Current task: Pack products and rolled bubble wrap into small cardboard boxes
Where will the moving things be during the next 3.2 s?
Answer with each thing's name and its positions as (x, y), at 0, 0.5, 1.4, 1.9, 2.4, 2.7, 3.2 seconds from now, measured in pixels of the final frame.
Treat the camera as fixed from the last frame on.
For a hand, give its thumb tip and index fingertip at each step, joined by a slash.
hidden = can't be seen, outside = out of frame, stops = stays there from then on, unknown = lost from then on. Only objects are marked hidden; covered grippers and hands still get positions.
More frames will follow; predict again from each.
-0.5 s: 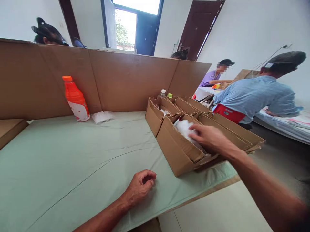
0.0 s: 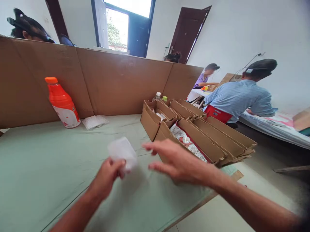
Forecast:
folded bubble wrap piece: (122, 153) (115, 115) stops
folded bubble wrap piece: hidden hidden hidden hidden hidden (155, 91) (85, 123)
left hand: (127, 157)/(125, 160) (121, 141)/(122, 138) stops
right hand: (148, 165)/(139, 148) (155, 117)/(158, 116) (177, 121)/(176, 120) (170, 115)/(170, 115) unknown

